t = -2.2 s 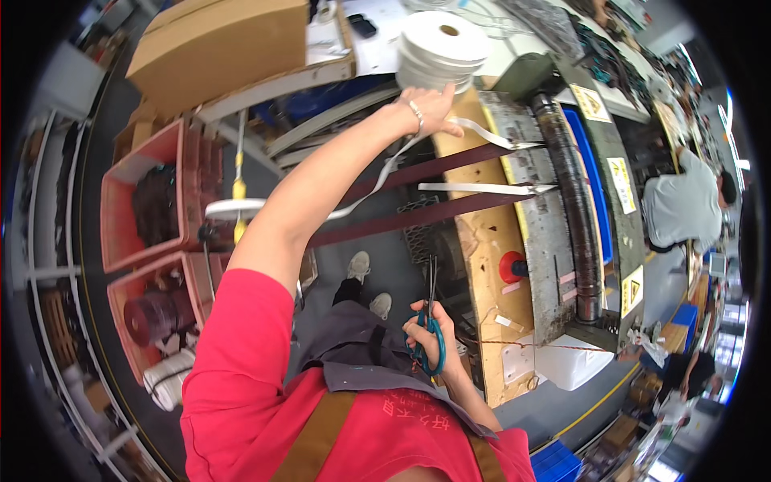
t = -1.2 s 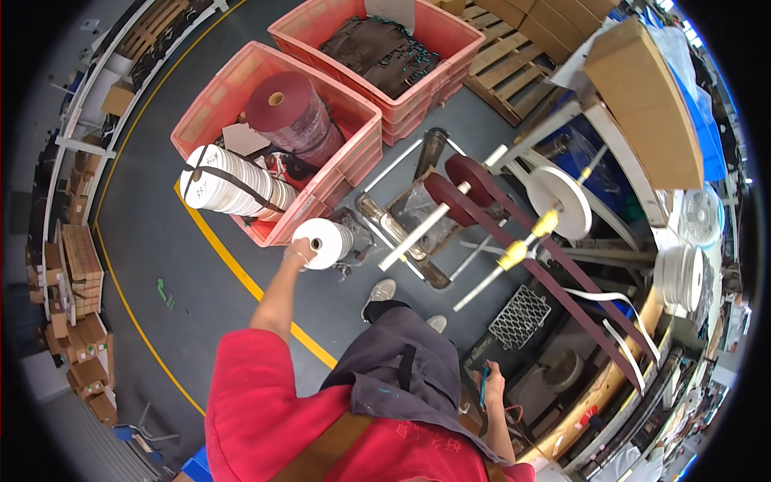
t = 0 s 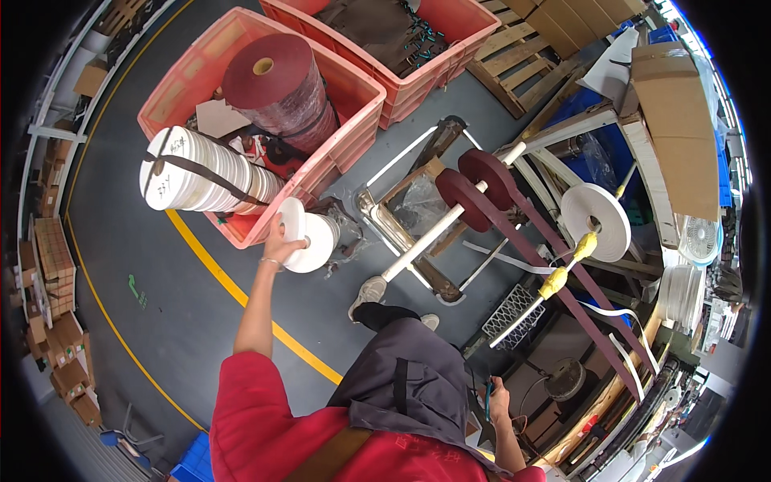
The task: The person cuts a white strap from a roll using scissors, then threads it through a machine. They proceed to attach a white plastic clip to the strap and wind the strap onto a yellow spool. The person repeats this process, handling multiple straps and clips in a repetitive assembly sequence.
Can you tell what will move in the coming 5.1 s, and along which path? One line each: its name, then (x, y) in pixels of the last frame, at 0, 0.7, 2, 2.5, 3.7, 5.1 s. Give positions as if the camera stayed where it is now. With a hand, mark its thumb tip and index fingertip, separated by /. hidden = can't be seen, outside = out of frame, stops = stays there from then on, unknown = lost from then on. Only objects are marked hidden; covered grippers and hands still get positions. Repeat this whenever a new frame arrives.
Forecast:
teal-handled scissors: (489, 393) (554, 422) outside outside (449, 370) (526, 322)
white tape roll: (290, 225) (497, 390) (519, 386) (443, 350) (421, 351) (521, 305)
white tape strip: hidden hidden (460, 464) (423, 433) hidden hidden
left hand: (304, 245)/(283, 214) (426, 413)/(498, 348) (528, 365)/(531, 363) (459, 354)/(446, 335) (446, 343)/(409, 313) (535, 289)/(540, 292)
right hand: (481, 390)/(492, 380) (535, 398)/(572, 386) outside (427, 481)/(436, 477) (434, 367)/(458, 354) (537, 303)/(526, 305)

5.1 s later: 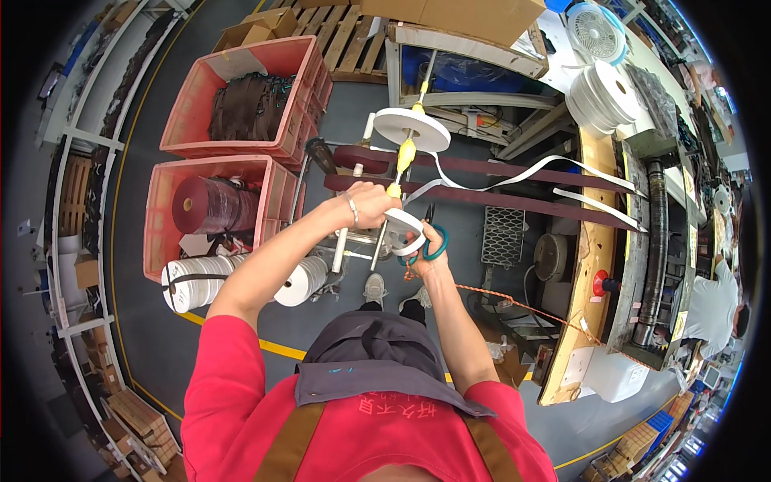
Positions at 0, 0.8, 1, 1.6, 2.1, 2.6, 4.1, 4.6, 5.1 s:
teal-handled scissors: (426, 237) (423, 233) (423, 227) (465, 257) (512, 292) (555, 328) (606, 338) (582, 333) (562, 319)
white tape roll: (404, 229) (382, 217) (388, 213) (403, 181) stops
white tape strip: hidden hidden hidden (445, 251) (495, 290) (543, 290) (591, 247) (591, 265) (584, 282)
left hand: (381, 214)/(395, 212) (377, 232)/(388, 223) (376, 217)/(388, 209) (381, 161)/(391, 157) (488, 292)/(497, 282) (526, 258)/(519, 257) (587, 236)/(586, 241) (581, 263)/(581, 265) (583, 281)/(581, 282)
right hand: (424, 218)/(416, 226) (418, 217)/(412, 217) (420, 212)/(414, 212) (463, 262)/(461, 245) (514, 300)/(513, 275) (559, 337)/(571, 314) (614, 344)/(630, 337) (592, 337)/(609, 334) (578, 319)/(574, 314)

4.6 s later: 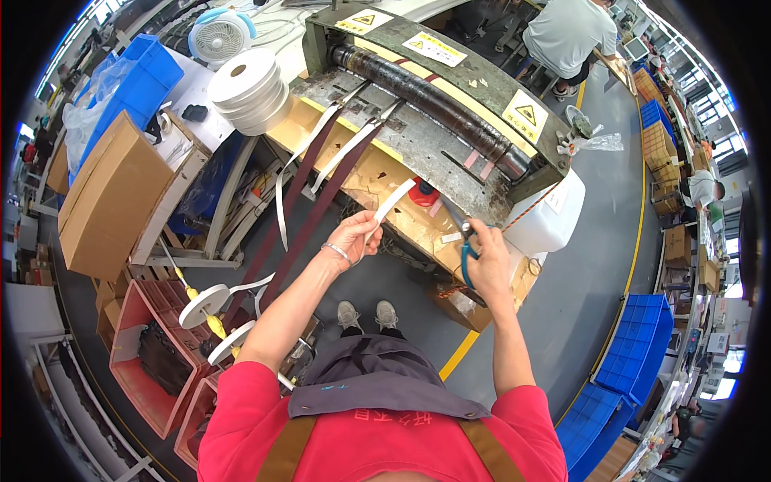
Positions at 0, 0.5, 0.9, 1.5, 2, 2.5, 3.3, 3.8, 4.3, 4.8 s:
teal-handled scissors: (465, 239) (440, 251) (446, 257) (472, 245) (464, 249) (529, 303) (534, 313) (496, 256) stops
white tape strip: (385, 207) (402, 222) (405, 239) (421, 246) (391, 257) (388, 217) (373, 216) stops
white tape offcut: hidden hidden hidden (458, 225) (458, 225) (458, 225) (458, 225) (458, 225) (458, 225) (439, 221)
left hand: (375, 220)/(379, 220) (397, 224)/(399, 225) (411, 231)/(410, 236) (430, 247)/(428, 247) (426, 223)/(427, 225) (404, 216)/(405, 220) (389, 218)/(390, 219) stops
right hand: (463, 246)/(473, 223) (425, 260)/(433, 245) (429, 261)/(438, 258) (451, 247)/(456, 225) (440, 248)/(447, 229) (516, 309)/(528, 290) (525, 310)/(533, 301) (497, 259)/(502, 240) (545, 267)/(547, 267) (431, 238)/(437, 233)

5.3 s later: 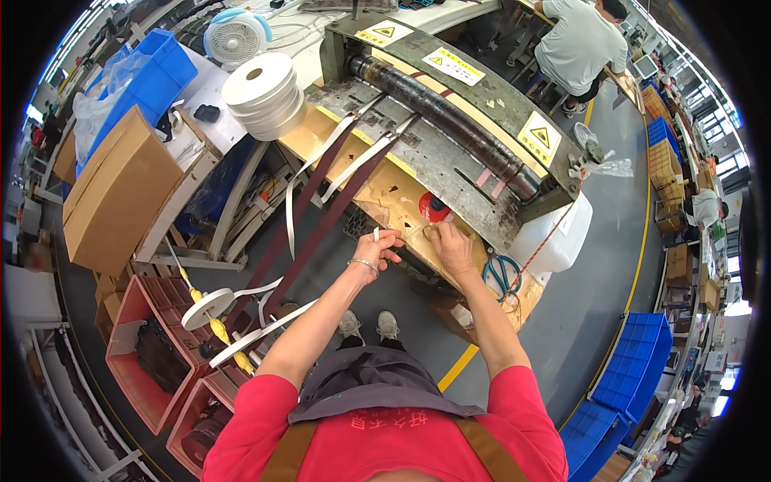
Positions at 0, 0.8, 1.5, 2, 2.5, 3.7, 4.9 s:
white tape strip: (376, 236) (338, 244) (337, 251) (342, 248) (369, 234) (376, 227) (309, 204)
left hand: (393, 236)/(397, 234) (353, 243)/(360, 243) (333, 231)/(354, 249) (340, 242)/(345, 252) (371, 232)/(378, 237) (378, 229)/(379, 224) (305, 198)/(311, 202)
right hand: (433, 232)/(438, 228) (473, 262)/(476, 256) (537, 308)/(543, 312) (539, 309)/(537, 310) (548, 312)/(545, 315) (572, 303)/(567, 304) (316, 231)/(316, 228)

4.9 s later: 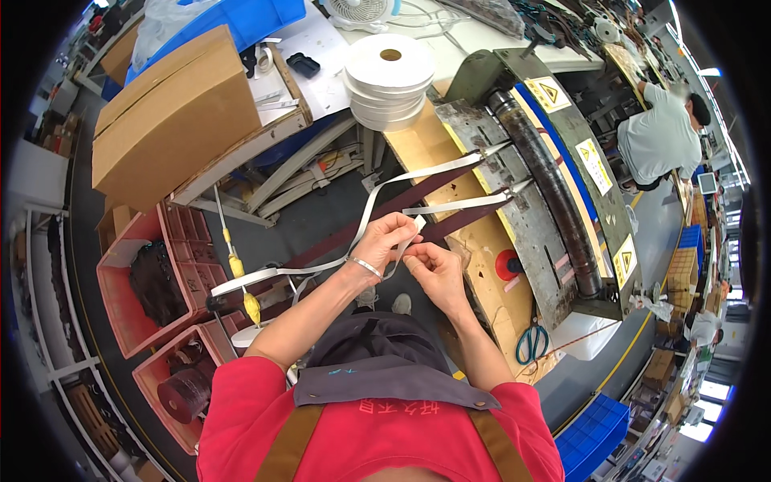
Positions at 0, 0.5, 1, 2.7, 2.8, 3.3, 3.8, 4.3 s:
white tape strip: (412, 230) (426, 228) (428, 235) (419, 234) (419, 234) (418, 243) (419, 236) (423, 239)
left hand: (411, 224)/(414, 229) (423, 226)/(423, 232) (425, 232)/(424, 241) (412, 241)/(417, 234) (413, 242)/(419, 236) (413, 235)/(420, 237) (412, 238)/(416, 230) (418, 246)/(422, 241)
right hand: (409, 259)/(408, 255) (436, 230)/(430, 228) (435, 239)/(431, 237) (428, 235)/(426, 234) (429, 235)/(427, 236) (428, 238)/(428, 241) (425, 236)/(425, 233) (434, 239)/(432, 241)

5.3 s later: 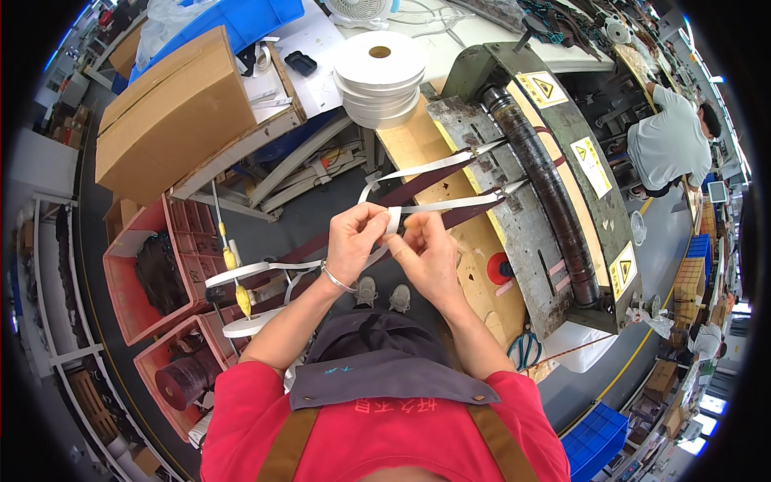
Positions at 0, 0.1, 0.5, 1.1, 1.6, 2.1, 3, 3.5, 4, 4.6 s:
white tape strip: (393, 223) (395, 224) (402, 233) (395, 215) (402, 213) (404, 215) (406, 222) (397, 223) (406, 227) (358, 305)
left hand: (385, 214)/(392, 219) (387, 216)/(394, 221) (390, 229)/(404, 242) (387, 217)/(392, 222) (390, 219)/(390, 224) (392, 222)/(390, 224) (392, 236)/(394, 236) (392, 235)/(394, 238) (389, 237)/(388, 243) (341, 191)/(344, 195)
right hand: (395, 236)/(404, 233) (396, 229)/(402, 231) (420, 213)/(415, 217) (403, 232)/(398, 234) (399, 230)/(396, 234) (401, 230)/(396, 234) (410, 239)/(411, 242) (410, 234)/(409, 237) (401, 239)/(399, 221) (465, 327)/(456, 330)

